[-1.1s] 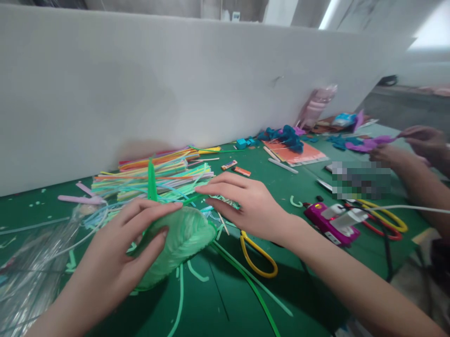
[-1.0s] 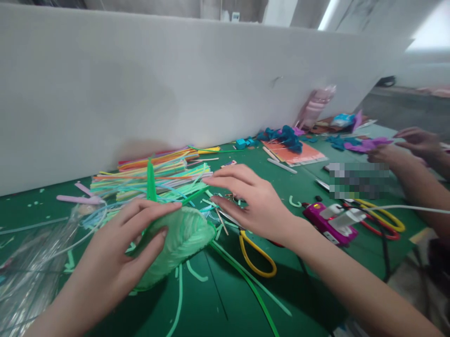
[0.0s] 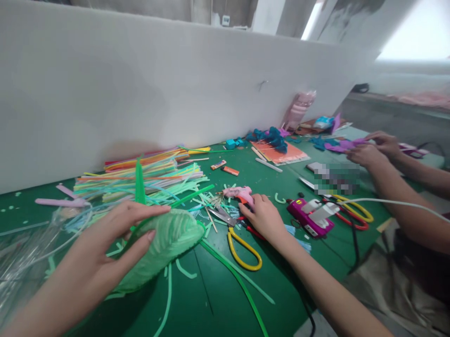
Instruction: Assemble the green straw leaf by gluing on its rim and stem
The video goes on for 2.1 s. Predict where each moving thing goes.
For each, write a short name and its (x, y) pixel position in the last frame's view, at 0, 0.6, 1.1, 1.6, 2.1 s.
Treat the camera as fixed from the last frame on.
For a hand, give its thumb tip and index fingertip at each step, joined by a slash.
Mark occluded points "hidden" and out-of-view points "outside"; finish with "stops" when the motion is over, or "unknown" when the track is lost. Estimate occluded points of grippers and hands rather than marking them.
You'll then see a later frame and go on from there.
pink hot glue gun: (240, 194) (223, 198) (218, 200) stops
right hand: (243, 204)/(249, 203) (222, 213)/(230, 213) (219, 216)/(226, 216) (219, 215)/(226, 214) (225, 217)/(229, 215)

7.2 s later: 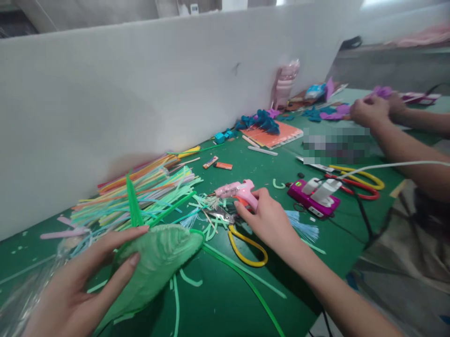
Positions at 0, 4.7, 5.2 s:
pink hot glue gun: (238, 191) (232, 202) (232, 202)
right hand: (237, 203)/(249, 202) (197, 232)/(187, 228) (195, 232)/(188, 228)

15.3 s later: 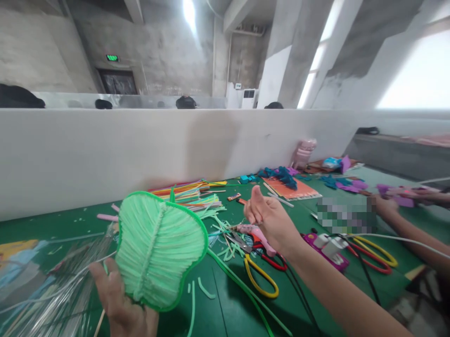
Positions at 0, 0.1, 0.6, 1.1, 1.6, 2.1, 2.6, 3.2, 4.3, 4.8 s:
green straw leaf with dark green rim: (157, 249) (159, 249) (156, 244) (174, 241) (179, 254) (182, 252) (185, 263) stops
left hand: (155, 282)/(113, 278) (155, 281)/(116, 276) (152, 287)/(122, 278) (167, 295)/(124, 300) (156, 217)/(155, 194) (164, 220)/(166, 212) (168, 223)/(169, 219) (170, 224)/(173, 215) (171, 223)/(170, 205) (170, 222)/(170, 205)
right hand: (257, 186)/(260, 219) (260, 186)/(261, 223) (208, 249)/(210, 217) (200, 229)/(210, 203) (199, 236)/(208, 207) (203, 233)/(212, 207) (203, 239)/(209, 209) (203, 216)/(193, 205) (219, 215)/(207, 191) (211, 206)/(209, 209)

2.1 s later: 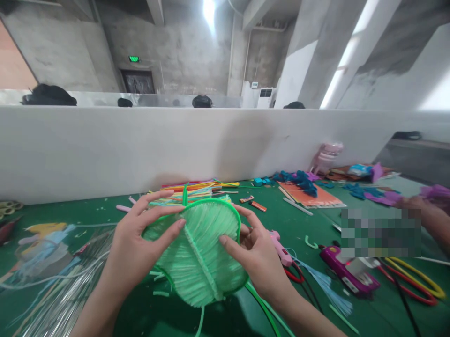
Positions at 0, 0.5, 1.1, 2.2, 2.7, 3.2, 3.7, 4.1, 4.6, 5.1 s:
green straw leaf with dark green rim: (198, 251) (201, 262) (204, 262) (205, 262) (204, 262) (204, 262) (204, 261) (203, 262) (202, 259) (199, 257)
right hand: (220, 234)/(229, 208) (220, 240)/(225, 210) (221, 216)/(211, 205) (237, 217)/(226, 192) (229, 207)/(226, 210) (231, 206)/(229, 214) (231, 206)/(224, 210) (225, 209)/(225, 203) (237, 196)/(234, 199) (262, 202)/(272, 208)

